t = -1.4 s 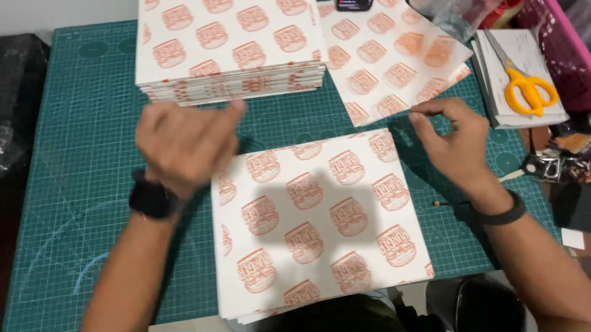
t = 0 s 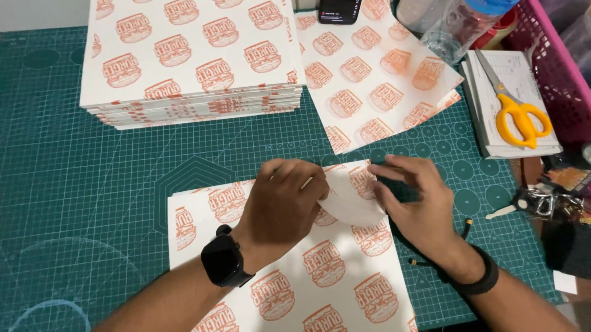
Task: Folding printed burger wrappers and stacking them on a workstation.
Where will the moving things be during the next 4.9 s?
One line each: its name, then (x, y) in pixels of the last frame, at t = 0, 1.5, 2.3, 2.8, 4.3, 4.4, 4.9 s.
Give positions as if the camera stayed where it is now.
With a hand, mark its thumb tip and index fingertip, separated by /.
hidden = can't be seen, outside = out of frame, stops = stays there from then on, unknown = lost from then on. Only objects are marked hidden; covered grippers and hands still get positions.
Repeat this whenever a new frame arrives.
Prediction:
sheaf of printed burger wrappers: (291, 263) (287, 250) stops
left hand: (318, 195)/(320, 186) (312, 188)/(329, 196) (304, 191)/(323, 200) (305, 197)/(323, 200) (308, 188)/(328, 197) (308, 188)/(333, 188) (304, 192)/(332, 191)
right hand: (378, 181)/(388, 161) (369, 186)/(385, 169) (373, 180)/(388, 166) (370, 199)/(392, 179) (383, 190)/(396, 175) (372, 183)/(383, 164) (377, 185)/(388, 165)

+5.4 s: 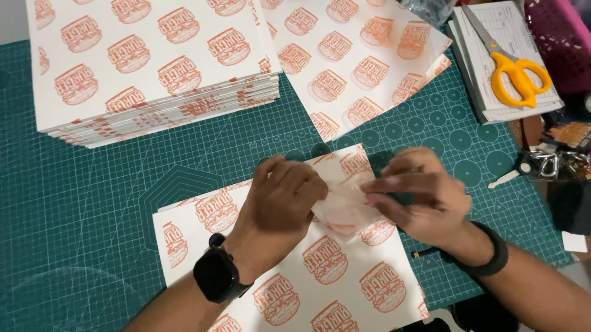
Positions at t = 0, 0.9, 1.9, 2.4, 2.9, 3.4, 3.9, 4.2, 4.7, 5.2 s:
left hand: (300, 197)/(319, 199) (304, 186)/(319, 200) (303, 191)/(316, 194) (311, 201)/(318, 193) (310, 198)/(319, 194) (300, 193)/(321, 199) (300, 198)/(321, 197) stops
right hand: (366, 198)/(390, 186) (365, 172)/(373, 148) (365, 180)/(378, 169) (362, 180)/(373, 160) (368, 175)/(373, 150) (363, 175)/(373, 152) (366, 175)/(372, 152) (372, 170)/(381, 147) (384, 164)/(394, 153) (376, 189)/(389, 176)

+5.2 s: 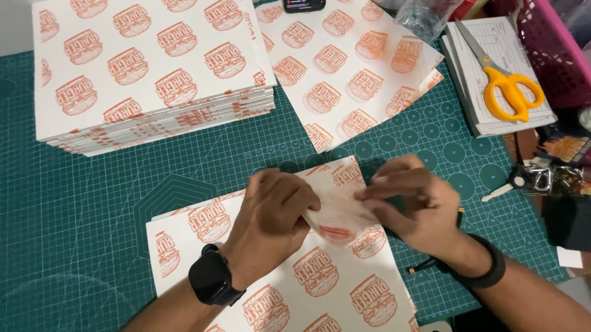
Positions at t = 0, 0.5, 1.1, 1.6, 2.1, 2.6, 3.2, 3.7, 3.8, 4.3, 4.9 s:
left hand: (291, 210)/(311, 210) (301, 208)/(310, 208) (306, 211)/(309, 212) (300, 208)/(309, 211) (301, 209)/(307, 209) (299, 207)/(308, 208) (294, 207)/(305, 212) (297, 208)/(309, 206) (295, 218)/(313, 204) (298, 215)/(312, 197) (293, 215)/(307, 204)
right hand: (365, 202)/(377, 189) (352, 200)/(359, 181) (355, 206)/(360, 194) (353, 204)/(359, 194) (356, 201)/(369, 176) (354, 196)/(367, 184) (375, 190)/(380, 166) (370, 186)/(381, 160) (355, 187)/(363, 157) (367, 183)/(372, 160) (361, 183)/(365, 160)

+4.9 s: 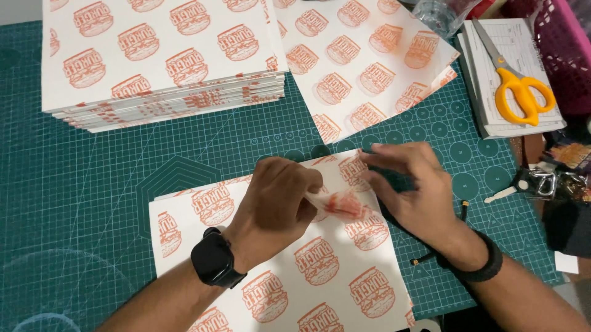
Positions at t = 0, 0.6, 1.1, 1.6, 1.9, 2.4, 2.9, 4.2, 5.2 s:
right hand: (368, 175)/(375, 151) (374, 179)/(383, 156) (375, 173)/(378, 149) (370, 179)/(381, 150) (358, 188)/(375, 152) (361, 182)/(370, 150) (362, 179)/(371, 151) (360, 190)/(379, 173) (359, 190)/(369, 164)

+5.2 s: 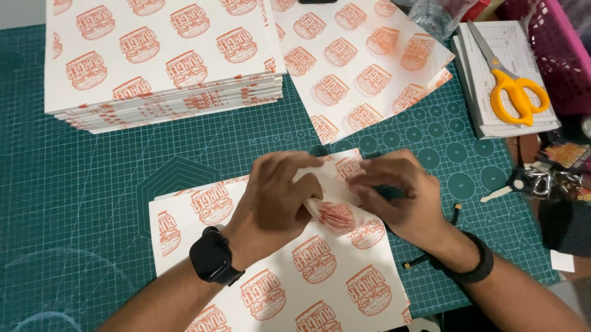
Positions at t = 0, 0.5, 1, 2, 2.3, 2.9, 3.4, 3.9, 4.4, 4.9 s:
right hand: (357, 190)/(366, 165) (359, 190)/(363, 164) (358, 184)/(363, 158) (360, 179)/(365, 156) (365, 191)/(375, 172) (367, 179)/(375, 156) (373, 179)/(378, 159) (359, 197)/(363, 180) (356, 187)/(362, 167) (356, 187)/(366, 165)

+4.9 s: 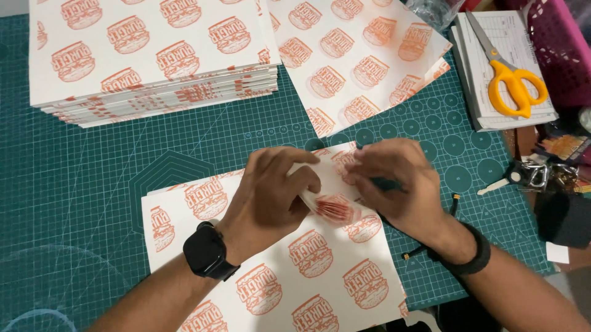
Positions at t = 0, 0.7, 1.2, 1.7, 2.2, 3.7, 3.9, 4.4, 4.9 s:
left hand: (301, 194)/(311, 191) (294, 192)/(309, 192) (296, 195)/(311, 193) (299, 197)/(314, 195) (299, 196)/(313, 193) (303, 187)/(313, 193) (302, 191)/(314, 185) (306, 188)/(315, 193) (314, 192)/(320, 194)
right hand: (352, 179)/(363, 157) (351, 192)/(358, 166) (354, 190)/(356, 164) (352, 180)/(356, 150) (355, 177)/(361, 150) (359, 171)/(364, 144) (358, 173)/(362, 147) (356, 241)/(356, 185) (365, 204)/(354, 183)

